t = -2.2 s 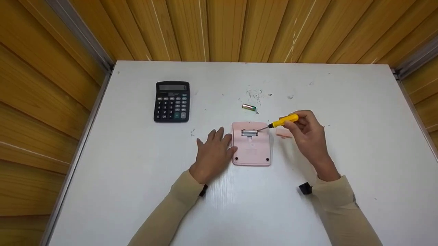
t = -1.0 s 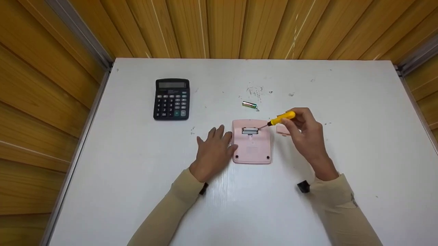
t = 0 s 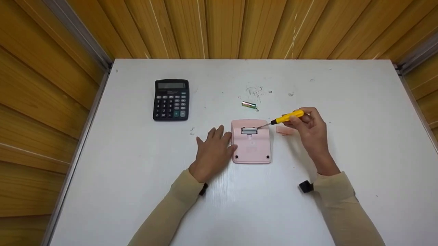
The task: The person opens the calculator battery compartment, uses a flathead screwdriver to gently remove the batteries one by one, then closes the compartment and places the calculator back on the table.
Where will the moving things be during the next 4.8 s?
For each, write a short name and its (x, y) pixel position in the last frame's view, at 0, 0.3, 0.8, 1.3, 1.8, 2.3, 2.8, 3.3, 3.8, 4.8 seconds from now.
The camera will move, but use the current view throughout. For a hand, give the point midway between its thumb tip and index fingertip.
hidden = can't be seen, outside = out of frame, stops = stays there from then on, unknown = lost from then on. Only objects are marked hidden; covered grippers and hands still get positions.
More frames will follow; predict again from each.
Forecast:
yellow-handled screwdriver: (283, 119) (280, 120) (282, 120) (284, 120) (284, 121) (284, 121) (280, 119) (275, 121) (272, 121) (285, 120)
right hand: (296, 117) (292, 119) (294, 119) (298, 119) (297, 120) (298, 120) (290, 117) (283, 120) (278, 121) (298, 117)

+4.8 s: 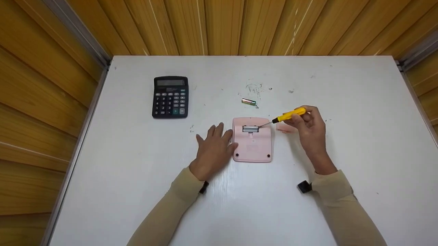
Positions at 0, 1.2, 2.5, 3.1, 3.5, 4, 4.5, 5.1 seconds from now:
yellow-handled screwdriver: (285, 117) (281, 121) (287, 116) (284, 118) (281, 120) (278, 121) (273, 123) (277, 120)
grey battery: (250, 127) (250, 129) (157, 62) stops
right hand: (298, 114) (294, 117) (302, 112) (295, 117) (289, 119) (286, 120) (279, 124) (284, 121)

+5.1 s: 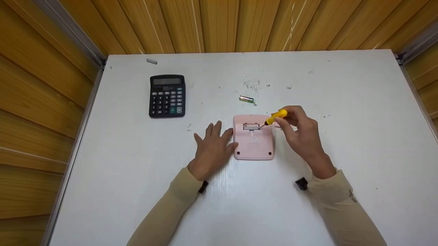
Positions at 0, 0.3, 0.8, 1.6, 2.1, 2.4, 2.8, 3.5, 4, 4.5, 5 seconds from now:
yellow-handled screwdriver: (274, 118) (281, 116) (284, 116) (284, 116) (286, 114) (286, 114) (286, 114) (286, 113) (287, 113) (289, 112) (294, 109)
right hand: (282, 118) (292, 115) (297, 113) (299, 113) (300, 111) (300, 111) (300, 110) (300, 111) (300, 110) (302, 109) (307, 107)

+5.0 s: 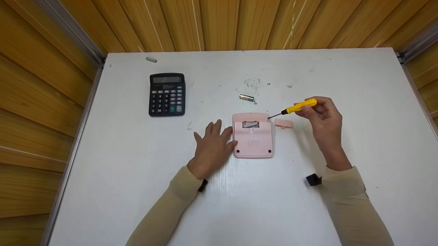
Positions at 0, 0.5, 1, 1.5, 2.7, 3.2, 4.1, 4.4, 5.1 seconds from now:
yellow-handled screwdriver: (294, 108) (315, 100) (339, 98) (353, 100) (339, 105) (337, 109) stops
right hand: (308, 106) (330, 99) (355, 97) (368, 99) (351, 115) (346, 121) (336, 110) (303, 109) (256, 127)

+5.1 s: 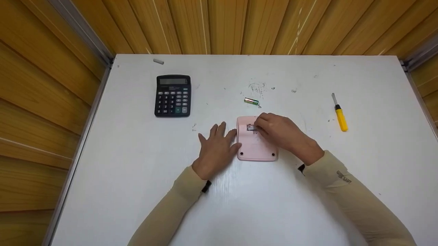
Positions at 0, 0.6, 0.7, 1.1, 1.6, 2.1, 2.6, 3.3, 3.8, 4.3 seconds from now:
grey battery: (252, 128) (251, 127) (251, 127) (251, 128) (252, 126) (255, 116) (260, 94) (257, 92) stops
right hand: (260, 130) (261, 131) (260, 131) (257, 130) (257, 130) (262, 119) (267, 98) (263, 93) (259, 95) (259, 96)

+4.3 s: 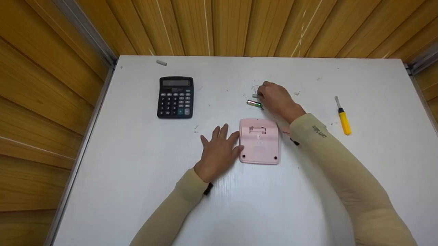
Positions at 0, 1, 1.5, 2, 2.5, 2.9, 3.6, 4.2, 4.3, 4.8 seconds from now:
pink battery cover: (286, 131) (286, 131) (286, 131) (286, 131) (287, 130) (287, 128) (288, 128) (282, 125) (278, 125) (258, 130)
right hand: (262, 98) (270, 97) (282, 109) (288, 128) (291, 135) (293, 132) (295, 134) (290, 132) (286, 132) (267, 136)

